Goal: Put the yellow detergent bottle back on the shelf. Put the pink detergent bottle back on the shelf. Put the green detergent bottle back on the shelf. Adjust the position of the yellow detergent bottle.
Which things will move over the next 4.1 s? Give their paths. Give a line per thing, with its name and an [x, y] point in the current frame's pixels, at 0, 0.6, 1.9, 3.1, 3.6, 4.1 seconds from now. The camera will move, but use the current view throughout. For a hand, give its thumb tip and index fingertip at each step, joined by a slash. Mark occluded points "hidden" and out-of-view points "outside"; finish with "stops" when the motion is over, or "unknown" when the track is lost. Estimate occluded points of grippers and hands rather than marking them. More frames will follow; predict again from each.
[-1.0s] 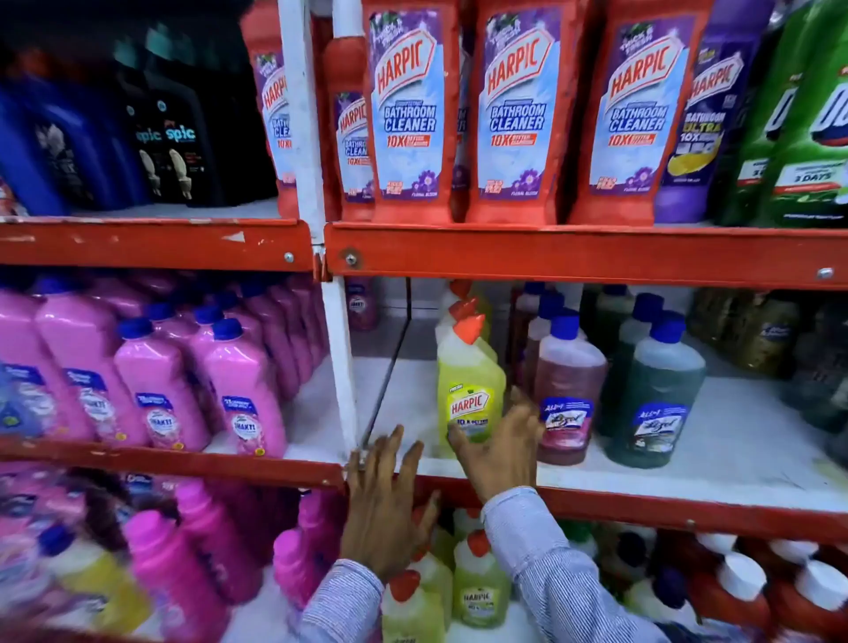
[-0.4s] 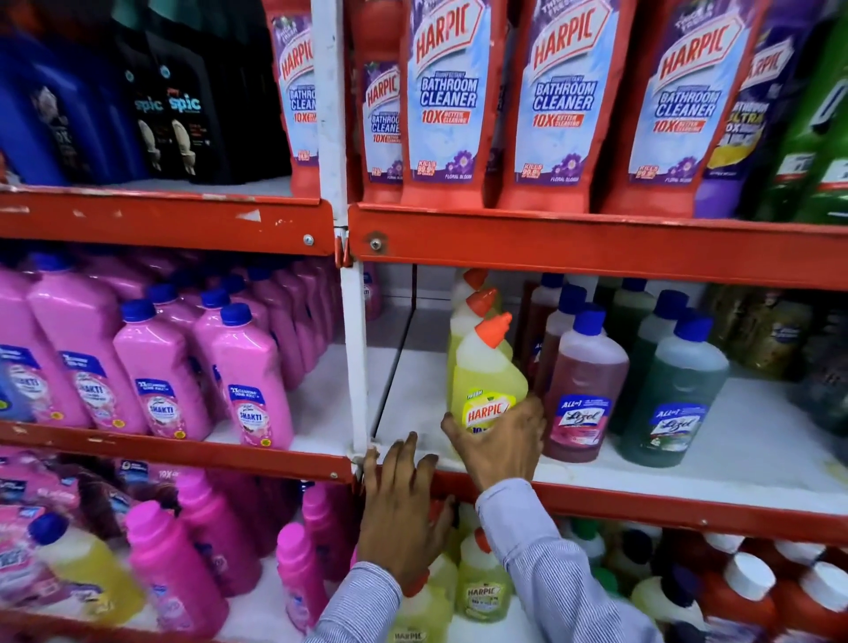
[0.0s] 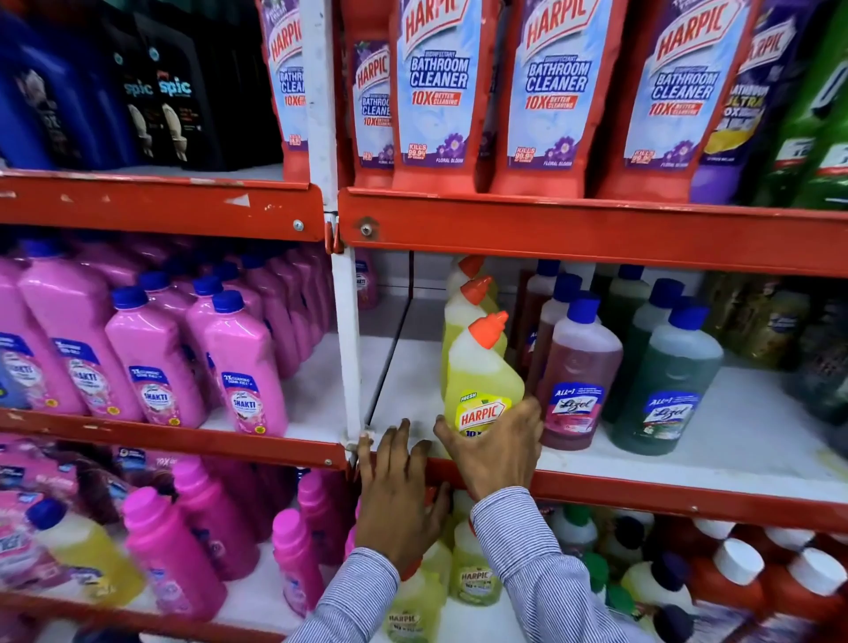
yellow Harpic bottle with orange cap: [482, 384] [462, 396] stops
pink Lizol bottle with blue cap: [578, 378] [559, 366] [571, 397] stops
green Lizol bottle with blue cap: [666, 382] [666, 382] [653, 372] [681, 404] stops
left hand: [446, 491]/[421, 452] [442, 476]/[422, 449] [446, 478]/[419, 460] [448, 472]/[426, 448] [456, 456]/[444, 429] [449, 458]/[438, 425]
right hand: [437, 416]/[509, 404] [510, 408]/[585, 391] [599, 405]/[678, 390] [585, 447]/[588, 430] [485, 464]/[486, 415] [486, 468]/[486, 418]

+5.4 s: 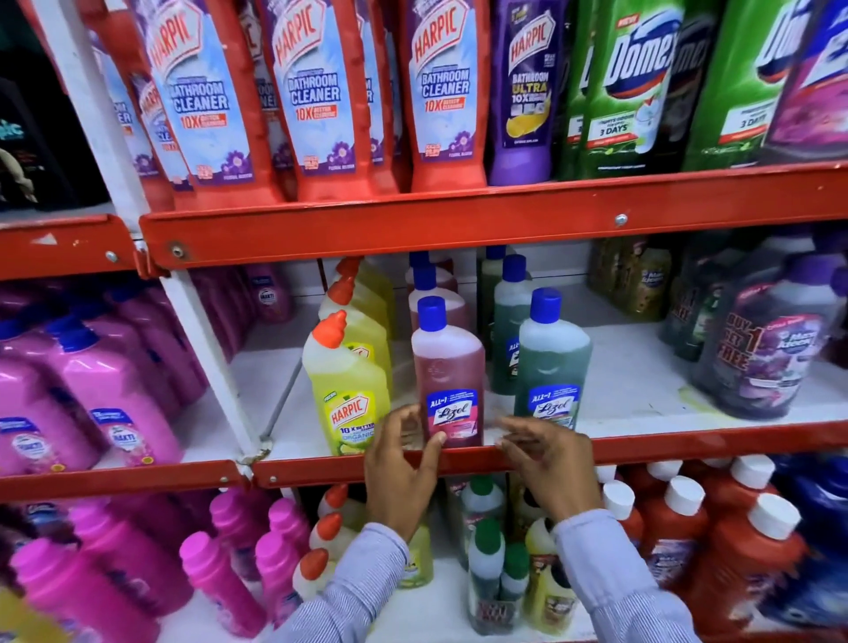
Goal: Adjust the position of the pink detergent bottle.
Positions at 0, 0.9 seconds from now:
left hand: [442, 433]/[423, 413] [543, 422]/[525, 403]
right hand: [500, 447]/[496, 421] [573, 442]/[565, 395]

